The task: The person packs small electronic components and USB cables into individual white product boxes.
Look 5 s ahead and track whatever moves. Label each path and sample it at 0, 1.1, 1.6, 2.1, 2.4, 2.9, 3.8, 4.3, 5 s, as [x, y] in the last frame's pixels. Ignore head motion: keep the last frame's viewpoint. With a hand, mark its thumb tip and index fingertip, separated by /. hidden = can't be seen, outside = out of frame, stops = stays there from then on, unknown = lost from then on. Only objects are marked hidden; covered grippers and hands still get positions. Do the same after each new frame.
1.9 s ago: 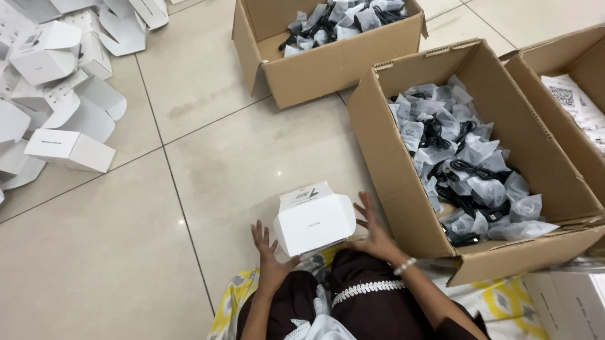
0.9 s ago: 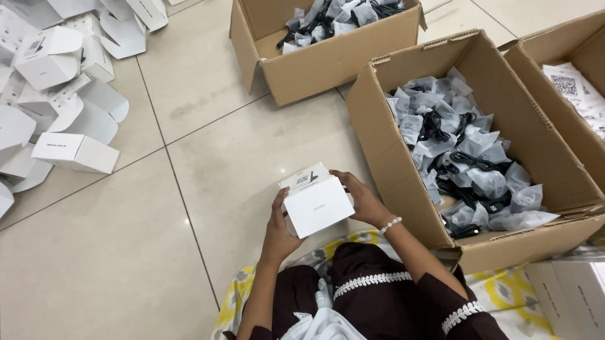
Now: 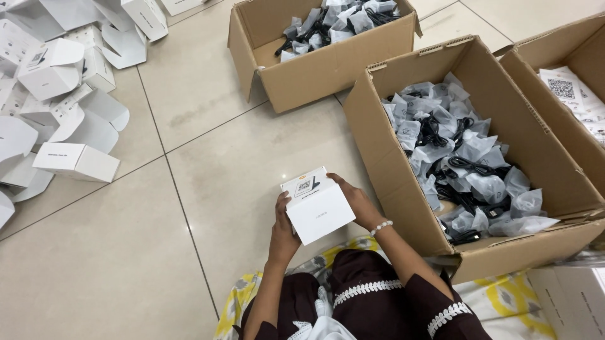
white product box: [316, 204] [318, 201] [322, 220] [314, 216] [315, 227] [332, 238] [522, 273] outside outside
left hand: [307, 227]/[289, 196] [310, 219]/[287, 183] [311, 255]/[297, 206] [307, 232]/[289, 209] [310, 231]/[289, 212] [291, 226]/[307, 217] [407, 252]/[380, 215] outside [235, 221]/[215, 222]
right hand: [334, 203]/[329, 172] [334, 191]/[331, 166] [354, 247]/[338, 210] [331, 199]/[334, 184] [338, 206]/[339, 196] [357, 224]/[343, 207] [471, 260]/[478, 207] outside [306, 207]/[310, 192]

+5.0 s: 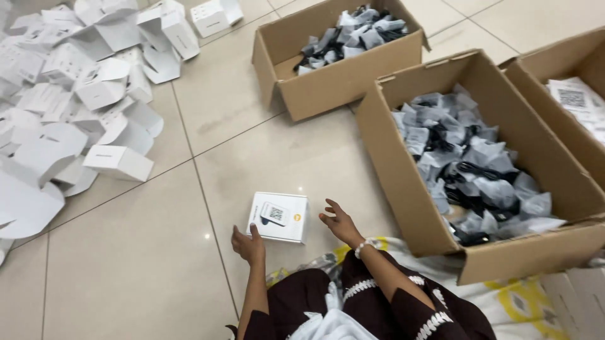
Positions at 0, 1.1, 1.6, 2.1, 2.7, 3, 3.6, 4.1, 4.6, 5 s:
white product box: [278, 217] [288, 211] [328, 230] [309, 214] [311, 216] [318, 220] [317, 222] [320, 227] stops
white cardboard insert: hidden hidden hidden [315, 221] [318, 219] [319, 212] [262, 251] [262, 259] stops
coiled black USB cable: hidden hidden hidden hidden hidden hidden hidden [444, 195] [451, 184] [336, 228]
left hand: [254, 225]/[235, 226] [283, 236]/[286, 227] [295, 236]/[292, 239] [304, 240]/[284, 228] [313, 243]/[305, 202] [313, 239]/[305, 203] [265, 262]/[240, 243] [442, 219]/[442, 200] [433, 220]/[423, 192] [326, 224]/[325, 226]
right hand: [320, 214]/[324, 200] [329, 226]/[329, 214] [345, 242]/[347, 236] [312, 184]/[308, 177] [335, 226]/[334, 202] [339, 237]/[339, 206] [347, 238]/[342, 203] [453, 206]/[448, 203] [455, 198]/[463, 187] [345, 231]/[340, 209]

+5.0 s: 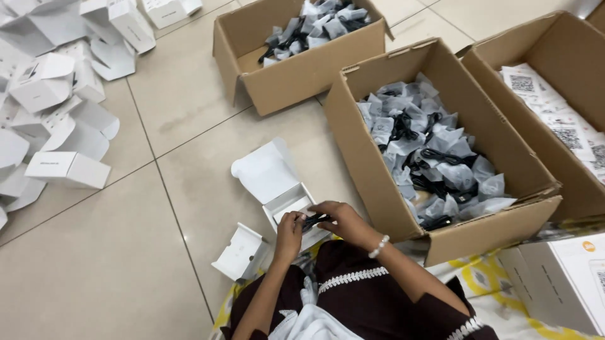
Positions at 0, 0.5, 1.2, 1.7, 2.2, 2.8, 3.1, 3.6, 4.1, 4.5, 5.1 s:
coiled black USB cable: [315, 220] [299, 222] [286, 218] [287, 209] stops
small component in translucent bag: hidden hidden [398, 170] [410, 182] [346, 222] [279, 232] [305, 220] [295, 214] [293, 213] [291, 208] [286, 206]
left hand: [303, 216]/[303, 219] [300, 234]/[293, 222] [327, 216]/[318, 202] [386, 209]/[382, 198] [334, 215]/[345, 210] [286, 242]/[284, 227] [296, 237]/[279, 223] [301, 251]/[290, 247] [298, 249]/[288, 247] [297, 245]/[292, 242] [288, 255]/[257, 228]
right hand: [322, 221]/[316, 200] [304, 228]/[303, 226] [396, 177]/[396, 174] [417, 193]/[417, 180] [376, 207]/[355, 194] [297, 240]/[294, 207] [308, 232]/[304, 209] [305, 220]/[292, 206] [304, 209]/[294, 202] [300, 204]/[293, 197] [301, 210]/[286, 194]

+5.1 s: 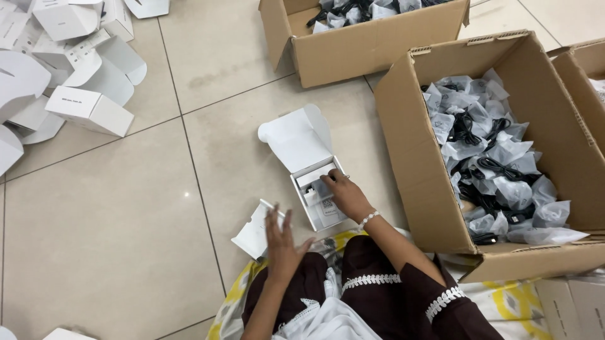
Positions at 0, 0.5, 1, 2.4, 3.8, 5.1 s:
white cardboard insert: [256, 230] [280, 224] [321, 187] [318, 202] [325, 203] [325, 188]
left hand: [315, 241]/[288, 207] [272, 259]/[248, 218] [316, 213]/[295, 175] [307, 223]/[292, 178] [314, 227]/[303, 184] [299, 161]/[287, 158]
right hand: [335, 196]/[322, 176] [317, 243]/[299, 184] [353, 205]/[336, 157] [347, 209]/[330, 170] [356, 207]/[332, 169] [328, 149]/[334, 135]

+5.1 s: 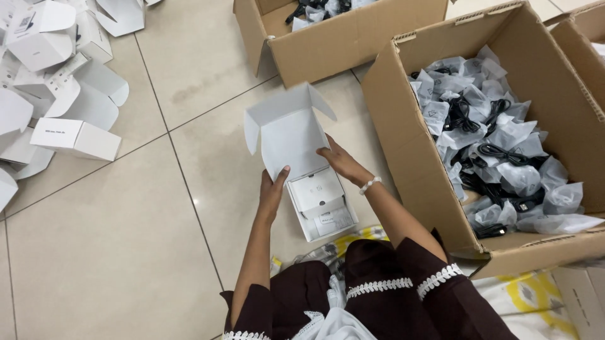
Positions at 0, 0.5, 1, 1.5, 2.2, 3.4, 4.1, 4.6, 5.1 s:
white product box: [318, 198] [318, 204] [318, 201] [325, 204] [318, 212] [322, 209] [472, 228] outside outside
left hand: [288, 168]/[276, 164] [314, 202]/[290, 183] [314, 206]/[292, 183] [318, 235]/[292, 189] [293, 207]/[291, 191] [297, 213]/[286, 204] [445, 296]/[402, 228] outside [533, 307]/[544, 279]
right hand: [315, 153]/[321, 136] [330, 203]/[335, 167] [338, 203]/[338, 172] [350, 225]/[328, 176] [342, 192]/[337, 180] [342, 211]/[353, 173] [505, 238]/[503, 196] outside outside

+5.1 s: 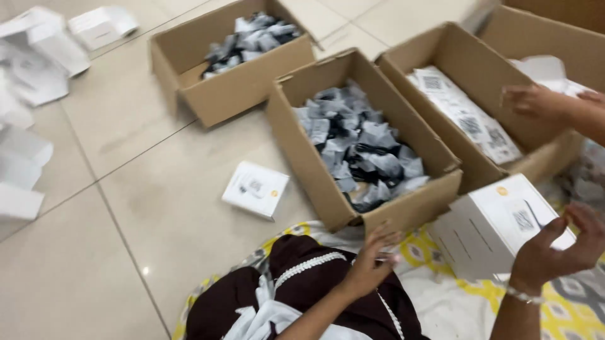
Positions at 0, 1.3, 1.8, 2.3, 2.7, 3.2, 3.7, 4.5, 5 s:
white product box: [255, 190] [225, 218] [241, 230] [220, 220] [241, 231] [235, 230] [227, 233] [238, 231] [238, 231]
white cardboard insert: hidden hidden hidden hidden hidden [232, 235] [223, 237] [193, 265] [185, 270]
small white inner carton: hidden hidden hidden hidden hidden hidden hidden [242, 241] [233, 217]
left hand: [399, 258]/[401, 236] [237, 238]/[248, 237] [225, 244]/[220, 230] [203, 238]/[209, 234] [218, 242]/[219, 240] [222, 245]/[221, 240] [231, 257]/[205, 214] [204, 289]/[169, 261] [231, 241]/[233, 238]
right hand: [561, 220]/[564, 213] [242, 216]/[259, 199] [236, 197]/[244, 175] [244, 227]/[261, 219] [252, 238]/[253, 233] [236, 247]/[229, 220] [241, 246]/[211, 217] [250, 234]/[246, 229] [245, 230]/[244, 229]

